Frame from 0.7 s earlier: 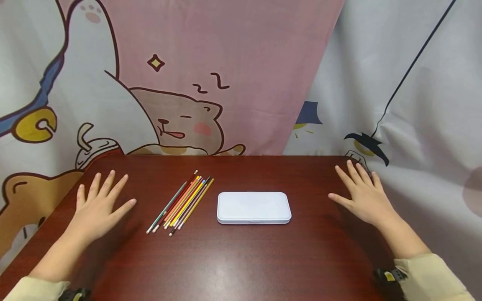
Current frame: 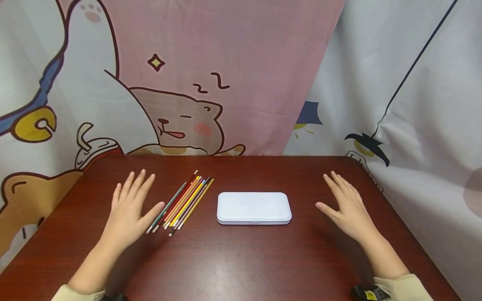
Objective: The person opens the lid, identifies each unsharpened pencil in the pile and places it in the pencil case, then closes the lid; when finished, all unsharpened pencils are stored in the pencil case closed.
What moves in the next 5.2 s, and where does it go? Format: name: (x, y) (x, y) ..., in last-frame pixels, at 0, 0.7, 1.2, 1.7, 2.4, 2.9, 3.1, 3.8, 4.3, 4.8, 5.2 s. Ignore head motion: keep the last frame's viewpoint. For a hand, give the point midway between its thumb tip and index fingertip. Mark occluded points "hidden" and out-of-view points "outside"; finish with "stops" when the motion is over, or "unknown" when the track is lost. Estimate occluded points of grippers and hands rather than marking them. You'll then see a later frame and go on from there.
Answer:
left hand: (164, 190) (206, 196) (229, 202) (248, 210) (261, 217) (262, 215) (262, 214) (267, 217) (268, 218) (260, 215) (250, 215)
right hand: (326, 189) (302, 200) (292, 208) (289, 209) stops

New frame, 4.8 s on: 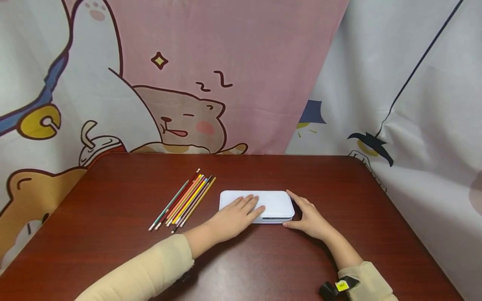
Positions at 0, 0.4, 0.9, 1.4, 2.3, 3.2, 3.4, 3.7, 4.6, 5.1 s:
white pencil case: (257, 207) (257, 206) (257, 207) (257, 206) (256, 200) (255, 197) stops
left hand: (262, 214) (252, 213) (245, 212) (244, 202) (243, 174) (240, 167) (240, 166) (241, 164) (208, 173) (186, 190)
right hand: (290, 207) (290, 207) (290, 207) (291, 207) (292, 205) (286, 201) stops

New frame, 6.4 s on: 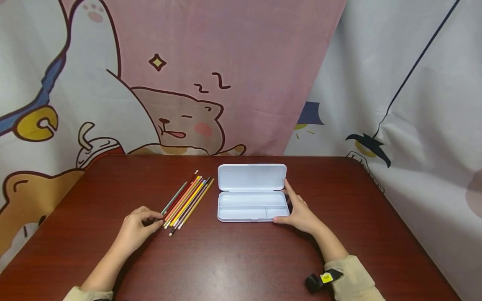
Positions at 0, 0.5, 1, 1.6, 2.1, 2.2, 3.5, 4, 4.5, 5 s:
orange pencil with yellow end: (182, 199) (183, 197) (183, 197) (181, 195) (179, 185) (178, 183) (233, 183) (251, 189) (251, 196) (251, 200)
left hand: (167, 221) (173, 219) (174, 217) (168, 214) (163, 205) (160, 202) (209, 189) (228, 190) (231, 195) (231, 198)

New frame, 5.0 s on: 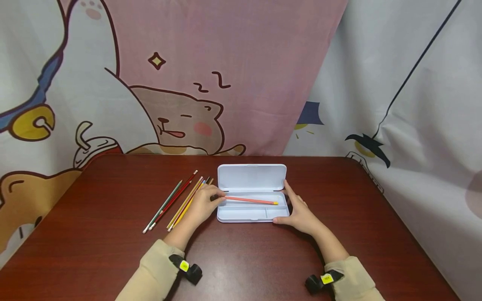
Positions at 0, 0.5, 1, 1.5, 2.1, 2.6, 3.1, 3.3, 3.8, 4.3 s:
yellow pencil with white eraser: (185, 202) (185, 202) (185, 202) (185, 202) (186, 201) (186, 199) (186, 197) (187, 194) (192, 186) (216, 184)
left hand: (231, 198) (230, 199) (212, 203) (188, 210) (179, 216) (177, 217) (174, 215) (175, 212) (176, 204) (197, 200)

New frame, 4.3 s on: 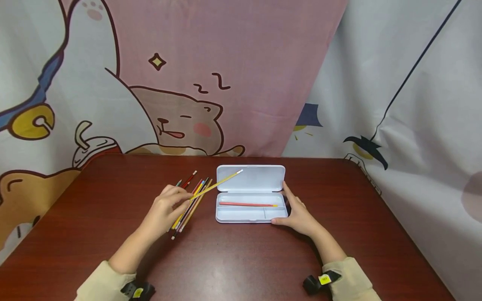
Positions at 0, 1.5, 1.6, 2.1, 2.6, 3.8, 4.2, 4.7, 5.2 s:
yellow pencil with white eraser: (215, 185) (252, 198) stops
left hand: (196, 200) (238, 198) (238, 199) (239, 202) (234, 200) (188, 210) (181, 216) stops

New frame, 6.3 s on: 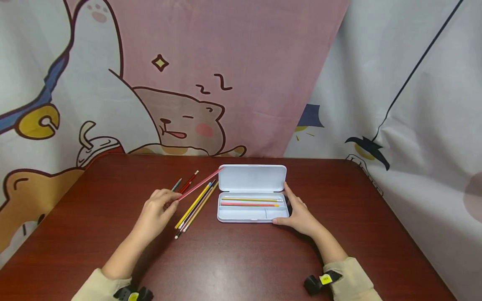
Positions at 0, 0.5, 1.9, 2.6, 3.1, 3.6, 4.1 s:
pinkish-red pencil: (198, 185) (223, 188) (258, 199) (255, 202) stops
left hand: (184, 200) (206, 198) (243, 199) (242, 202) (242, 201) (227, 200) (209, 203)

